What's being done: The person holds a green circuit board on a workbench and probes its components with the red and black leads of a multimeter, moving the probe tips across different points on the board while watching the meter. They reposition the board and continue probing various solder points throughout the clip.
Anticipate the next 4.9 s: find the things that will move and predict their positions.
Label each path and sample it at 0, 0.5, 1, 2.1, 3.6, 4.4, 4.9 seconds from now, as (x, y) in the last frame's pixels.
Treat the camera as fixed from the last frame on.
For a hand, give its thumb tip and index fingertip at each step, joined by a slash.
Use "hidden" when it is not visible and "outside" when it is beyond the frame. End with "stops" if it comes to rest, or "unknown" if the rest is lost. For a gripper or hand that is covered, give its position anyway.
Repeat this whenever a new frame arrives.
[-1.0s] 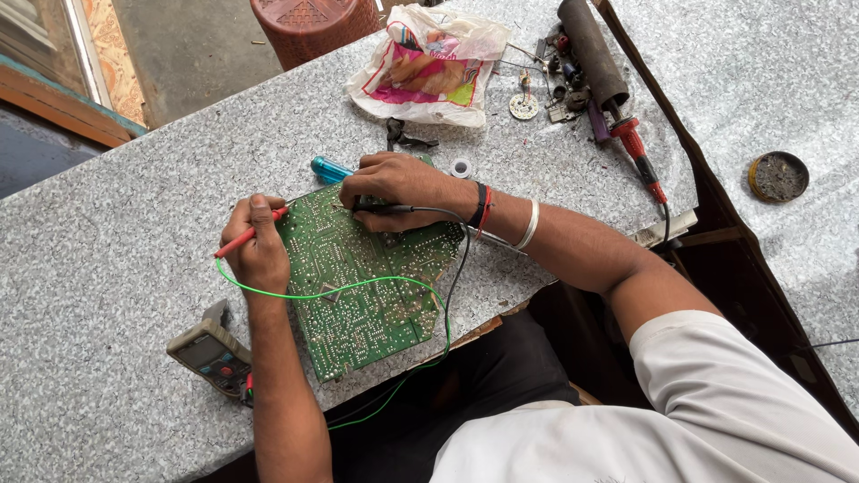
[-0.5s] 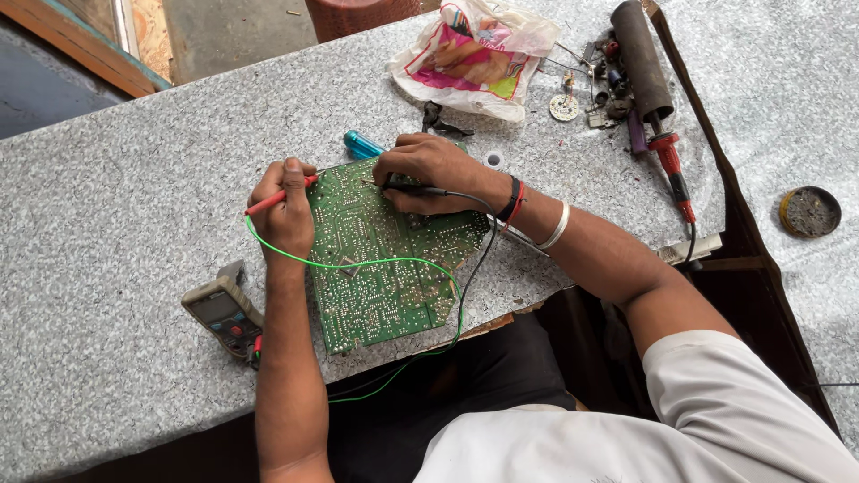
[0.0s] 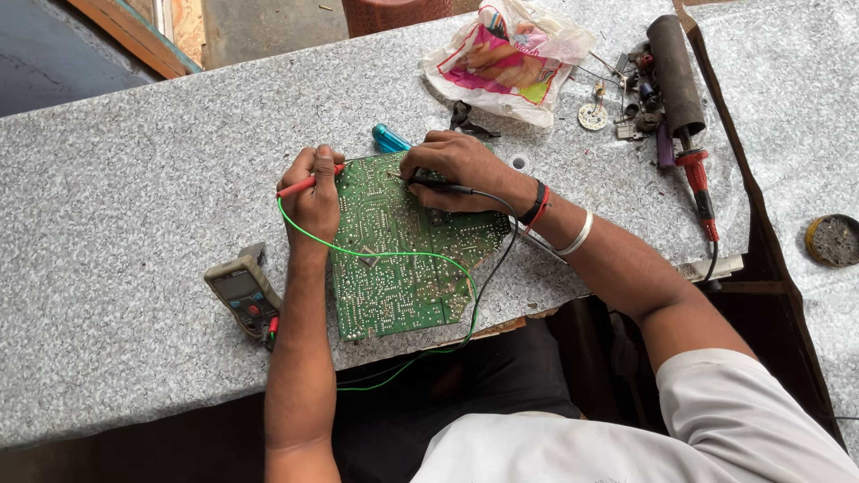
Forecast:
red multimeter probe: (309, 181) (297, 190) (353, 202) stops
left hand: (323, 145)/(338, 162) (303, 154)/(331, 151) (398, 196)/(395, 174) (394, 192)/(386, 169) (391, 191)/(386, 173) stops
right hand: (417, 193)/(410, 178) (407, 186)/(398, 166) (399, 183)/(389, 162) (398, 180)/(392, 158) (399, 184)/(391, 170) (402, 189)/(393, 175) (403, 190)/(392, 176)

